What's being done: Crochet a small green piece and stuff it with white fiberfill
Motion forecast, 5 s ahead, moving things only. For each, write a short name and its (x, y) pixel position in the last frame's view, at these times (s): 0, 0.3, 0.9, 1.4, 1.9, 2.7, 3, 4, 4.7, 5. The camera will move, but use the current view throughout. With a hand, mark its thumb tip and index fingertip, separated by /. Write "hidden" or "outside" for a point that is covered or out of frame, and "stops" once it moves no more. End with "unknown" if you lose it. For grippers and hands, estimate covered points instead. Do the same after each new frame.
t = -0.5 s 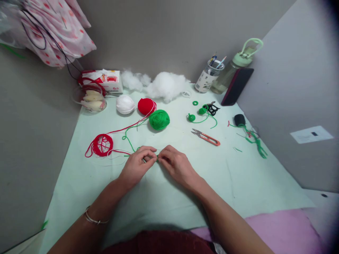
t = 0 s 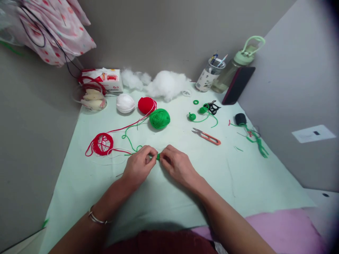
orange thread snips: (207, 137) (207, 137) (207, 137) (207, 137) (207, 137) (207, 137) (204, 135) (169, 156) (174, 153) (195, 141)
left hand: (153, 156)/(156, 158) (153, 156)/(155, 158) (157, 156)/(158, 156) (158, 154)/(159, 156) (156, 155)/(159, 156) (158, 159)/(161, 157) (156, 155)/(157, 158) (155, 153)/(155, 154) (162, 160)/(159, 160) (164, 159)/(159, 159)
right hand: (162, 158)/(161, 162) (164, 159)/(161, 161) (163, 156)/(161, 159) (165, 156)/(162, 159) (170, 159)/(168, 161) (171, 158)/(171, 159) (206, 137)/(201, 130) (166, 159)/(164, 157) (162, 156)/(165, 154) (177, 141)/(182, 148)

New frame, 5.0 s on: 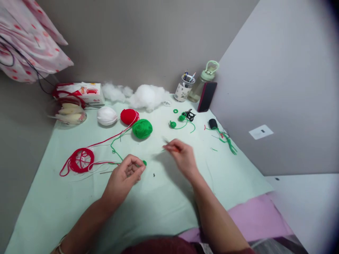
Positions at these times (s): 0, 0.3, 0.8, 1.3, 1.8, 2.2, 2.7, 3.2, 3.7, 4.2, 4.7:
small green crochet piece: (144, 164) (142, 164) (142, 165) (129, 154) (136, 144) (143, 141) (152, 147) (150, 149) (158, 148) stops
orange thread snips: (173, 147) (198, 133) (160, 135) stops
yellow-handled crochet hook: (114, 172) (114, 172) (129, 171) (144, 171) (160, 170) (177, 140) (174, 141) (172, 150) (179, 143) (183, 152) (184, 153)
left hand: (146, 168)/(142, 169) (128, 159)/(128, 159) (140, 166)/(145, 163) (130, 155)/(131, 153) (140, 138)/(137, 140) (146, 140)/(144, 138) (153, 145)/(154, 145) (154, 148)/(145, 141) (140, 167)/(148, 147) (133, 133)/(139, 122) (48, 98)/(88, 121)
right hand: (157, 149)/(164, 155) (193, 132)/(195, 129) (202, 125)/(184, 127) (179, 138)/(172, 131) (149, 165)/(133, 160) (174, 134)/(163, 139) (173, 133)/(161, 137) (153, 146)/(149, 144) (160, 142)/(162, 142) (161, 145)/(162, 144) (164, 145)/(165, 145)

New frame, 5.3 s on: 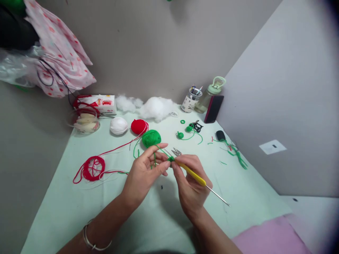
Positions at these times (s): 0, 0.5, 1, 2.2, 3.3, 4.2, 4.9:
small green crochet piece: (171, 160) (169, 158) (170, 159) (164, 161) (164, 161) (170, 164) (168, 159)
yellow-handled crochet hook: (193, 174) (189, 161) (190, 161) (205, 168) (202, 170) (198, 178) (195, 159)
left hand: (173, 159)/(168, 145) (168, 156)/(168, 149) (171, 158)/(172, 149) (167, 157)/(166, 156) (167, 156)/(165, 156) (174, 162)/(169, 153) (169, 158)/(165, 140)
right hand: (173, 163)/(174, 160) (171, 157)/(175, 154) (176, 157)/(176, 155) (189, 161)/(179, 160) (187, 164)/(177, 162) (179, 168)/(173, 162) (184, 156)/(179, 155)

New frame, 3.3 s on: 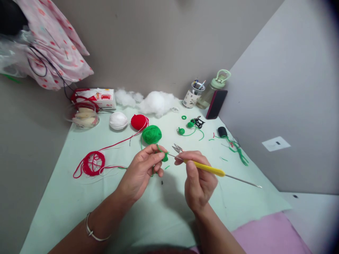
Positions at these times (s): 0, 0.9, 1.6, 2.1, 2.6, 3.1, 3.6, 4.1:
yellow-handled crochet hook: (204, 167) (200, 175) (198, 156) (199, 152) (209, 170) (189, 194) (187, 184) (203, 157)
left hand: (168, 152)/(166, 152) (175, 158)/(170, 149) (170, 154)/(166, 135) (169, 153)/(168, 138) (170, 157)/(167, 139) (173, 155)/(173, 143) stops
right hand: (189, 160)/(179, 158) (180, 164)/(175, 159) (186, 152)/(180, 151) (190, 150)/(182, 152) (189, 163)/(180, 162) (175, 169)/(167, 164) (174, 165)/(167, 159) (187, 153)/(179, 153)

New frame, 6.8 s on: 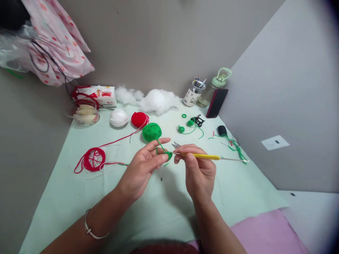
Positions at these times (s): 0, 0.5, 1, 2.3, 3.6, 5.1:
small green crochet piece: (168, 156) (169, 155) (164, 153) (165, 154) (163, 151) (167, 155)
yellow-handled crochet hook: (203, 157) (200, 155) (203, 153) (191, 182) (207, 157) (204, 155)
left hand: (171, 152)/(170, 139) (171, 153)/(172, 140) (167, 150)/(168, 139) (168, 151)/(164, 136) (165, 149)/(167, 141) (169, 152)/(169, 138)
right hand: (188, 152)/(179, 152) (183, 150)/(175, 149) (189, 150)/(181, 150) (175, 162)/(166, 157) (188, 153)/(181, 150) (192, 153)/(184, 152)

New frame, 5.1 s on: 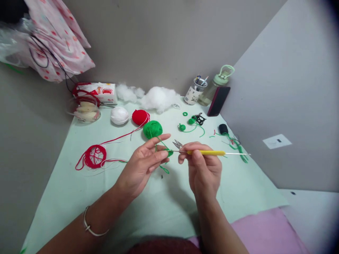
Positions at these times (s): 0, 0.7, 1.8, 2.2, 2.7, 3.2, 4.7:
yellow-handled crochet hook: (206, 152) (205, 150) (203, 155) (209, 153) (208, 153) (207, 153) (201, 148)
left hand: (171, 149)/(171, 136) (169, 148)/(167, 138) (177, 153)/(173, 145) (172, 150)/(168, 148) (172, 151)/(167, 149) (173, 151)/(168, 150) (175, 152)/(167, 132)
right hand: (194, 150)/(185, 150) (192, 146)/(185, 146) (186, 149)/(180, 147) (197, 148)/(189, 147) (195, 149)/(186, 148) (194, 149)/(185, 149) (192, 144)/(185, 147)

